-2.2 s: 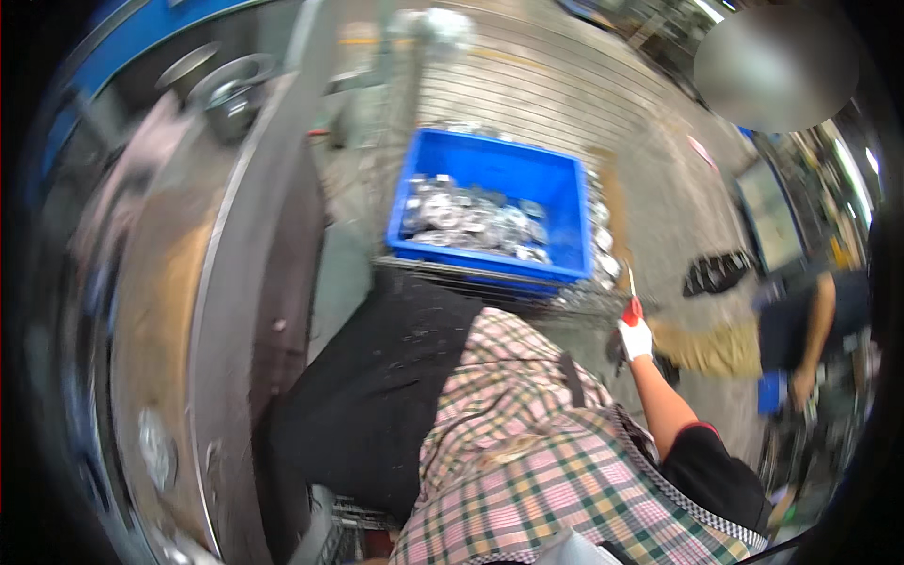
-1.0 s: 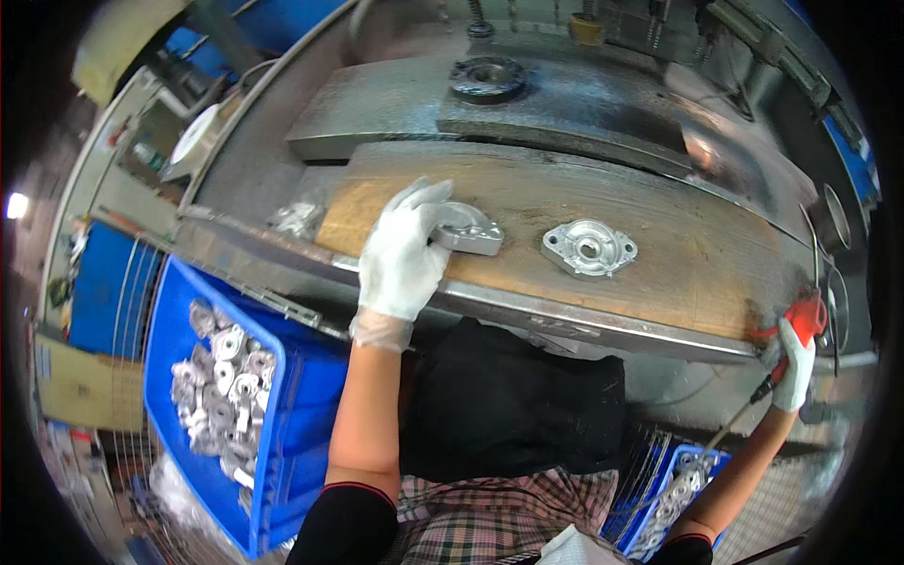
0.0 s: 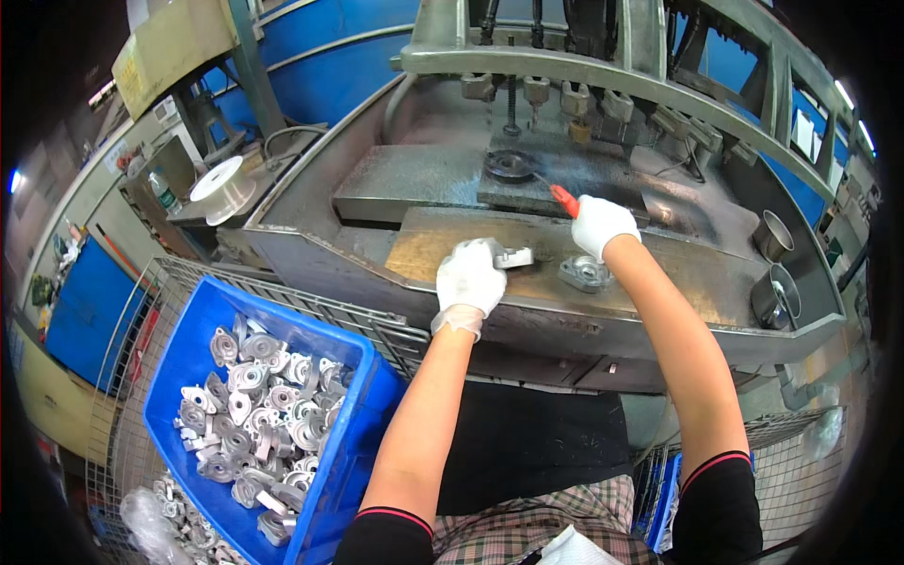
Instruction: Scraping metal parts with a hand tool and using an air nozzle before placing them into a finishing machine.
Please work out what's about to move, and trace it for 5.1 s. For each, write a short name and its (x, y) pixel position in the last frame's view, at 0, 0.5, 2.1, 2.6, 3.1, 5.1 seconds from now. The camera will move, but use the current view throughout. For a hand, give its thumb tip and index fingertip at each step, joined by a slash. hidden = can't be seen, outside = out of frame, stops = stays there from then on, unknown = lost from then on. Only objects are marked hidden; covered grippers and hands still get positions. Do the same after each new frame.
red air blow gun: (565, 201) (546, 181) (641, 384) (634, 382) (715, 301) (719, 289)
oval cast metal flange: (585, 273) (585, 273) (585, 273) (585, 273) (585, 273) (603, 271)
left hand: (493, 263)/(496, 254) (499, 264)/(501, 256) (514, 279)/(499, 260) (512, 281)/(499, 264) (495, 264)/(496, 257) (596, 281)/(590, 261)
right hand: (583, 219)/(585, 218) (558, 201)/(562, 202) (642, 426)/(635, 407) (622, 411)/(618, 396) (702, 310)/(706, 298) (700, 295)/(694, 305)

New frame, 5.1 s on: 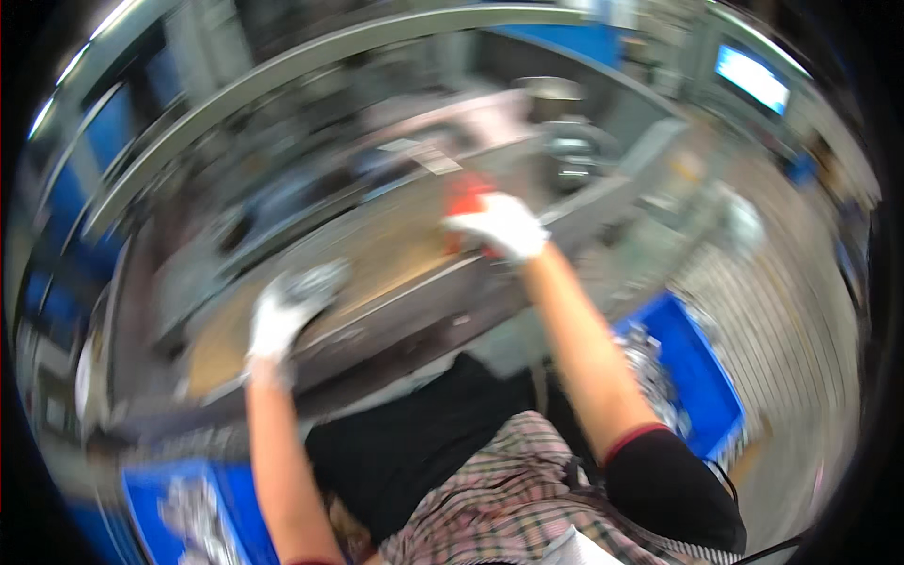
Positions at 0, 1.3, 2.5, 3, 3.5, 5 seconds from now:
red air blow gun: (468, 199) (478, 237) (389, 406) (385, 406) (391, 398) (360, 388)
oval cast metal flange: (319, 281) (344, 425) (334, 411) stops
left hand: (319, 295)/(310, 276) (324, 414)/(333, 417) (309, 409)/(322, 399) stops
right hand: (445, 224)/(451, 233) (454, 271)/(448, 246) (401, 421)/(415, 415) (399, 422)/(412, 415) (404, 415)/(420, 412) (372, 403)/(392, 405)

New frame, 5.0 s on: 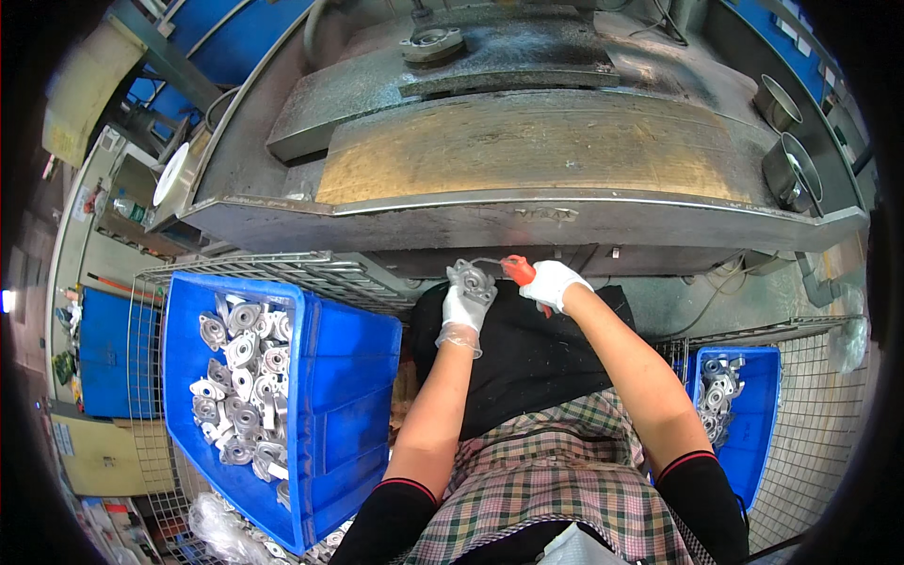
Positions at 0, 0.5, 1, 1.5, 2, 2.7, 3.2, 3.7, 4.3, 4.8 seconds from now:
red air blow gun: (518, 270) (516, 272) (518, 271) (537, 309) (535, 306) (827, 318) (820, 315) stops
oval cast metal flange: (472, 281) (472, 281) (472, 282) (474, 278) (468, 280) (482, 190) (458, 119) (484, 146) stops
dark-handled brush: (799, 181) (799, 181) (799, 181) (799, 181) (799, 181) (799, 181) (799, 181) (799, 184) (815, 186) (818, 174)
left hand: (445, 268)/(464, 262) (445, 269)/(464, 259) (445, 268)/(466, 259) (443, 267)/(470, 262) (440, 268)/(465, 262) (502, 199)/(483, 147) (462, 117)/(454, 81) (489, 158)/(488, 122) stops
right hand: (522, 291)/(539, 303) (524, 296)/(535, 303) (524, 293)/(538, 300) (545, 326)/(553, 319) (549, 323)/(555, 317) (811, 312)/(815, 314) (819, 248)/(834, 240) (803, 204)/(811, 186) (830, 185)/(829, 183) (831, 184)/(831, 178)

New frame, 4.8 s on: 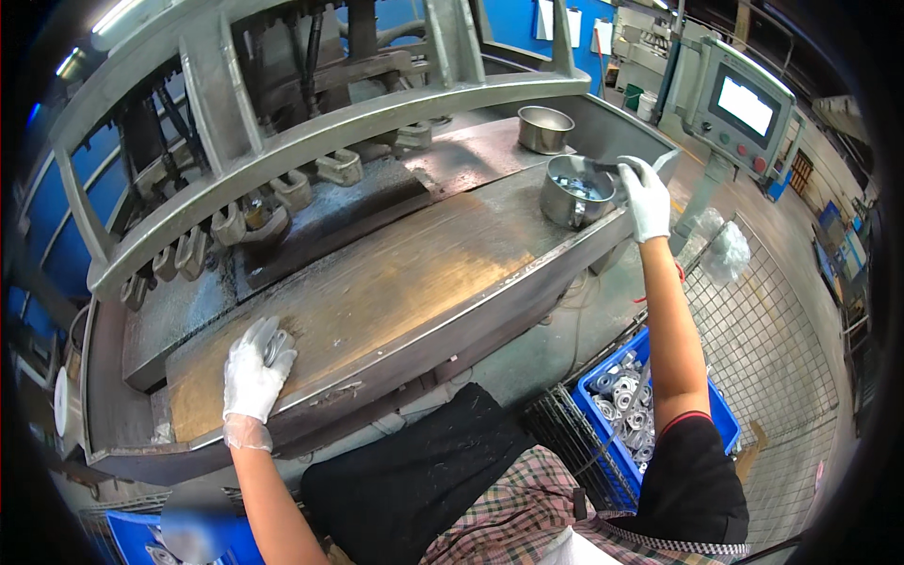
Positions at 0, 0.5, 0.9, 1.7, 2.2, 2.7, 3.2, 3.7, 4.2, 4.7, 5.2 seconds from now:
oval cast metal flange: (277, 345) (279, 344) (281, 344) (282, 344) (282, 344) (286, 342) (287, 342) (289, 340) (287, 340) (280, 342) (261, 324)
dark-handled brush: (603, 167) (593, 168) (415, 144) (347, 127) (315, 152) (306, 195) (267, 228) (209, 272) (319, 203) (609, 183) (591, 185)
left hand: (287, 357)/(271, 324) (294, 352)/(277, 321) (294, 352)/(278, 321) (296, 353)/(278, 323) (294, 352)/(276, 322) (298, 351)/(279, 321) (296, 350)/(279, 322) (298, 350)/(284, 327) (296, 346)/(281, 320) (291, 350)/(272, 320) (276, 337)/(260, 306)
right hand: (619, 168)/(617, 161) (620, 162)/(616, 158) (458, 133)/(452, 132) (384, 116)/(382, 113) (359, 139)/(362, 134) (332, 186)/(337, 182) (285, 223)/(291, 216) (217, 264)/(231, 250) (341, 196)/(345, 190) (618, 176)/(622, 172) (594, 188)/(597, 185)

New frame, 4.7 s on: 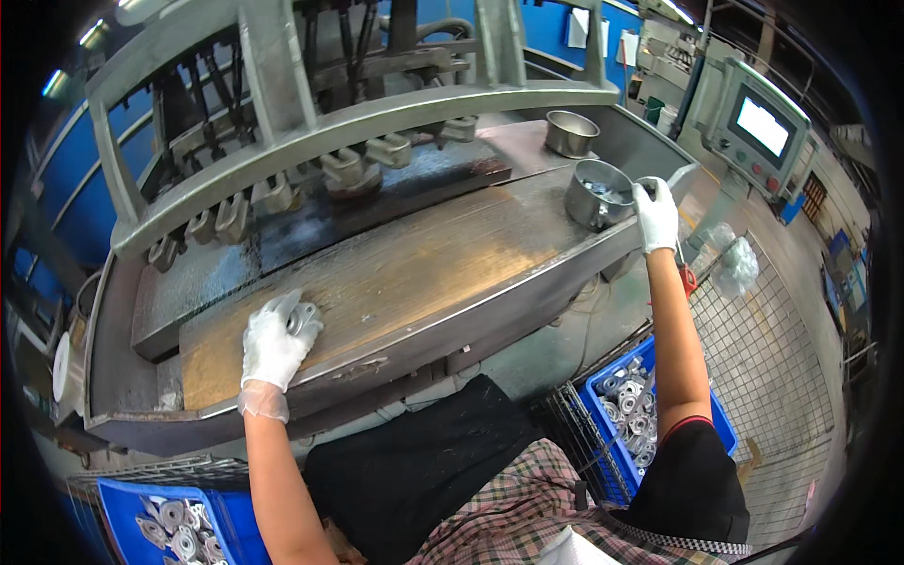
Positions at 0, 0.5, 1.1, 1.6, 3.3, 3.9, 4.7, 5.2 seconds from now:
red air blow gun: (688, 280) (688, 280) (670, 282) (672, 266) (418, 444) (428, 435) (414, 426) (395, 420)
oval cast metal flange: (301, 319) (284, 300) (312, 313) (381, 419) (385, 431) (384, 430) (395, 425) (387, 432)
dark-handled brush: (626, 189) (612, 190) (601, 201) stops
left hand: (312, 327)/(294, 297) (298, 314)/(284, 282) (323, 316)/(315, 291) (342, 406)/(377, 387) (352, 430)/(378, 413) (359, 428)/(372, 408) (368, 423)/(385, 407) (359, 429)/(374, 414)
right hand: (634, 183)/(638, 180) (611, 193)/(614, 191) (684, 265)/(688, 260) (676, 281)/(673, 280) (431, 452)/(439, 436) (440, 445)/(450, 428) (424, 440)/(434, 424) (404, 431)/(414, 415)

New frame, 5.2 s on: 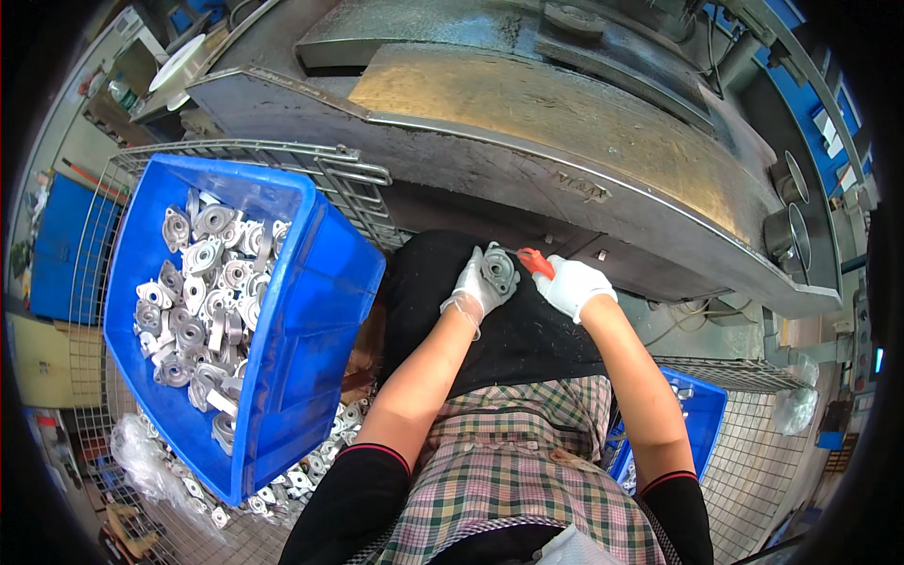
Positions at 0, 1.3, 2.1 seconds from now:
red air blow gun: (535, 261) hidden (734, 311)
oval cast metal flange: (497, 268) (495, 268) (522, 276)
left hand: (476, 248)/(500, 246) (475, 248)/(501, 247) (495, 246)/(537, 261)

